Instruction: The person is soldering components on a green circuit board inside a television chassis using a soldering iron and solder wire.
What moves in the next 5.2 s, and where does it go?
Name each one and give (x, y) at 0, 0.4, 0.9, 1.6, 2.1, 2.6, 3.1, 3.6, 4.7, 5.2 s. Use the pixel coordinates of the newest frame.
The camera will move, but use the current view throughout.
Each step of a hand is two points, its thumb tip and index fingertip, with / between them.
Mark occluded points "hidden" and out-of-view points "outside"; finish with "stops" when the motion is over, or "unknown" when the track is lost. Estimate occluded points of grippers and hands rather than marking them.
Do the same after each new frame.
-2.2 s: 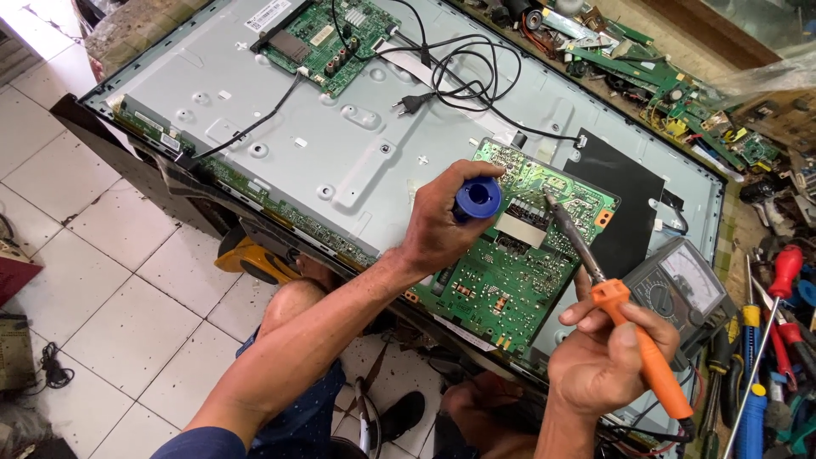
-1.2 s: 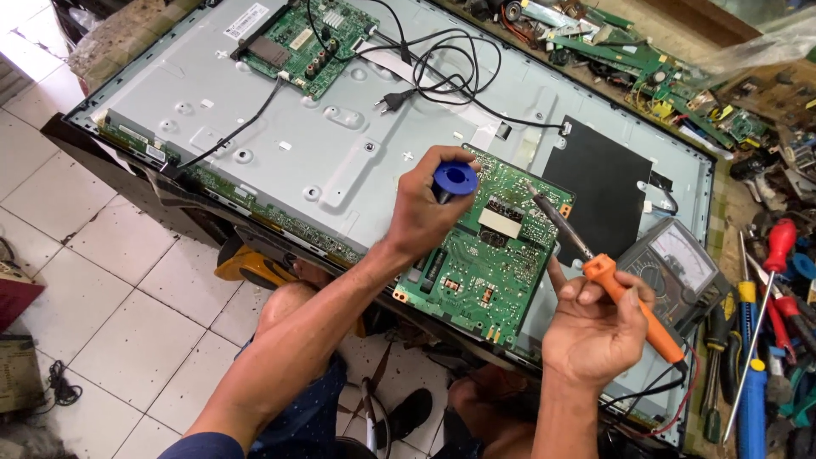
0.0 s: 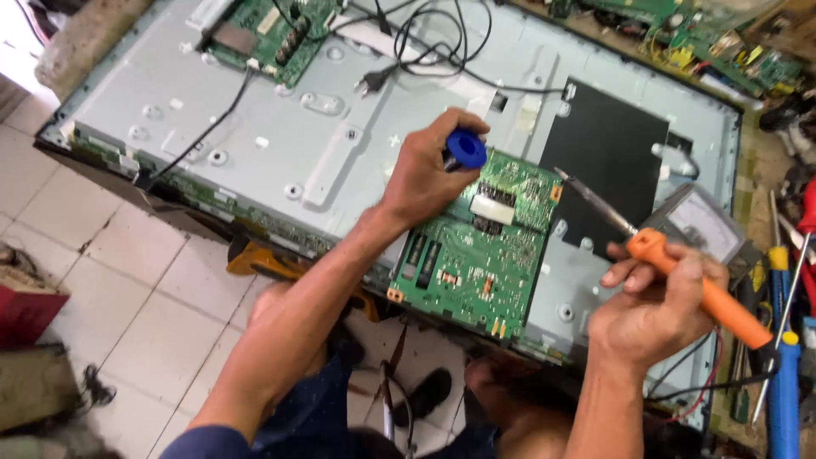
orange-handled soldering iron: (651, 247) (632, 255) (632, 256) (637, 254) (649, 261) (640, 277) (614, 272) (606, 269) stops
blue spool of solder wire: (463, 152) (469, 170) (471, 176) (441, 157) (433, 155) (427, 159) (439, 199) (441, 203) stops
left hand: (484, 169)/(484, 136) (486, 185)/(485, 150) (488, 187)/(489, 157) (461, 170)/(458, 138) (457, 166)/(451, 141) (450, 170)/(446, 148) (449, 222)/(462, 194) (452, 225)/(464, 197) stops
right hand: (689, 261)/(673, 258) (667, 260)/(648, 260) (667, 261)/(650, 264) (678, 263)/(655, 260) (700, 271)/(665, 269) (702, 287)/(662, 282) (668, 270)/(634, 277) (656, 265)/(624, 274) (652, 260)/(623, 270) (652, 259)/(624, 269)

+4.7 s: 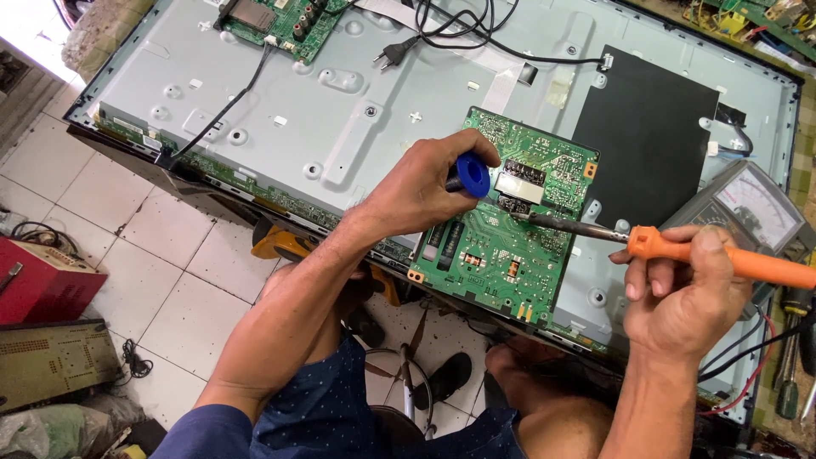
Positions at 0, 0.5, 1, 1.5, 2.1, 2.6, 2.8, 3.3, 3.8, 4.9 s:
orange-handled soldering iron: (650, 244) (650, 243) (650, 244) (651, 244) (649, 246) (673, 252) (665, 251) stops
blue spool of solder wire: (469, 176) (471, 178) (472, 181) (473, 180) (469, 174) (469, 174) (469, 173) (468, 174) (469, 173) (483, 185)
right hand: (703, 237)/(667, 249) (702, 236)/(668, 248) (693, 239)/(669, 247) (691, 242)/(670, 249) (689, 244)/(669, 250) (724, 259)/(699, 261) (712, 254)/(686, 260) (702, 250)/(678, 258) stops

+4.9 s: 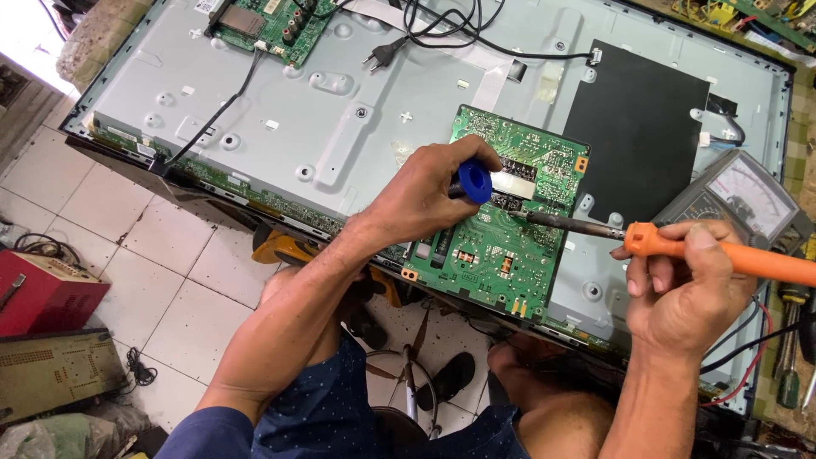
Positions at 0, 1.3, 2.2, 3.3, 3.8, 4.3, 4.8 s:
blue spool of solder wire: (472, 182) (475, 184) (467, 173) (464, 167) stops
left hand: (481, 201)/(495, 173) (484, 201)/(498, 173) (481, 187)/(491, 161) (479, 187)/(487, 155) (479, 184)/(485, 153) stops
right hand: (691, 236)/(666, 245) (691, 235)/(666, 247) (711, 244)/(685, 253) (690, 237)/(664, 247) (690, 234)/(666, 245) (683, 234)/(659, 244) (704, 240)/(679, 249)

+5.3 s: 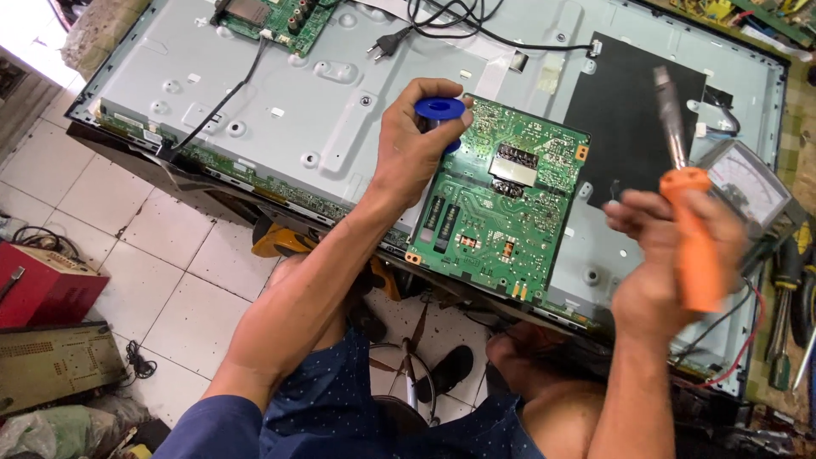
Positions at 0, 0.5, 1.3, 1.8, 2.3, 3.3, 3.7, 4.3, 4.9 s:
orange-handled soldering iron: (685, 186) (629, 185) (647, 165) (661, 167) (690, 170) (695, 175) (690, 174) stops
blue spool of solder wire: (439, 122) (447, 122) (427, 107) (430, 105) (432, 99) (432, 102) (427, 100) stops
large green power supply circuit board: (501, 198) (506, 199) (498, 178) (508, 173) (525, 163) (525, 164) (520, 162) stops
left hand: (474, 116)/(459, 91) (478, 107)/(462, 88) (454, 91)/(434, 66) (457, 87)/(437, 64) (460, 83)/(441, 53) (461, 84)/(440, 54) (455, 82)/(434, 51) (446, 82)/(427, 50) (450, 85)/(433, 59)
right hand: (666, 219)/(695, 198) (560, 223)/(593, 192) (560, 193)/(613, 167) (570, 190)/(626, 169) (585, 189)/(652, 173) (596, 194)/(663, 174) (594, 192)/(663, 172) (587, 194)/(661, 176) (594, 193)/(652, 174)

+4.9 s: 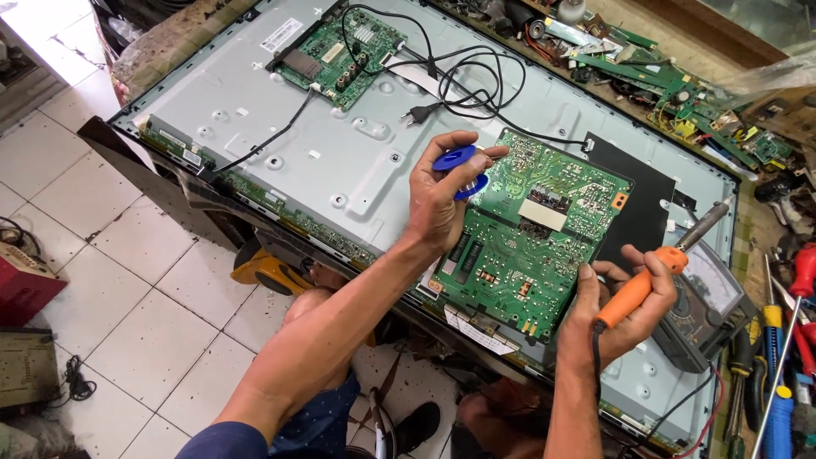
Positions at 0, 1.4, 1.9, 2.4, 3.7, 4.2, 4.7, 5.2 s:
orange-handled soldering iron: (668, 261) (669, 262) (667, 260) (667, 258) (682, 268) (686, 272) (692, 278) (691, 279)
blue spool of solder wire: (460, 172) (464, 172) (465, 171) (469, 172) (434, 172) (446, 181) (467, 195) (467, 195)
large green power supply circuit board: (530, 235) (531, 234) (530, 233) (529, 233) (540, 244) (542, 244) (543, 252) (543, 252)
left hand: (486, 162)/(472, 138) (485, 161)/(475, 139) (485, 161)/(475, 139) (486, 159)/(476, 137) (446, 183)/(446, 151) (521, 161)/(543, 122) (565, 179)/(571, 165) (567, 181)/(578, 162)
right hand: (593, 267)/(642, 258) (591, 264)/(649, 256) (589, 263)/(648, 256) (591, 265)/(646, 255) (600, 273)/(661, 268) (603, 276)/(665, 270) (610, 280)/(666, 274) (610, 281)/(665, 273)

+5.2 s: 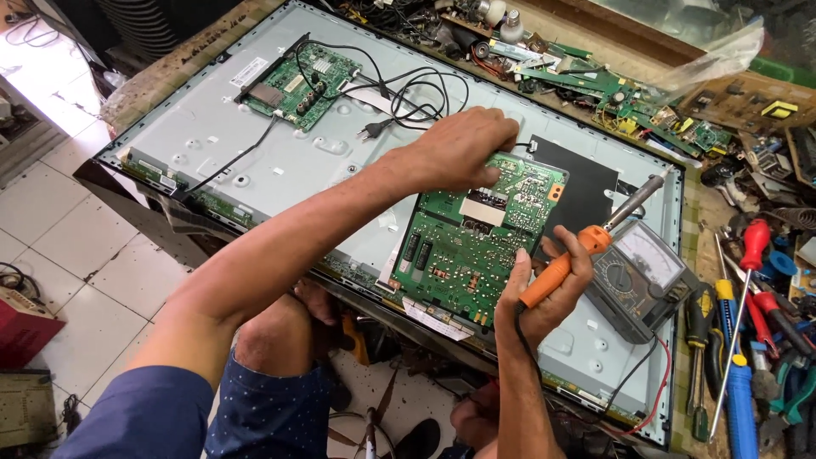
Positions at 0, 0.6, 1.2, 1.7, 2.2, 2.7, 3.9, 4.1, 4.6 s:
left hand: (494, 171)/(501, 154) (488, 174)/(503, 153) (491, 172)/(503, 156) (493, 169)/(502, 157) (494, 171)/(496, 155) (491, 174)/(501, 151) (422, 230)/(421, 196) (418, 228)/(426, 204) (423, 230)/(429, 204)

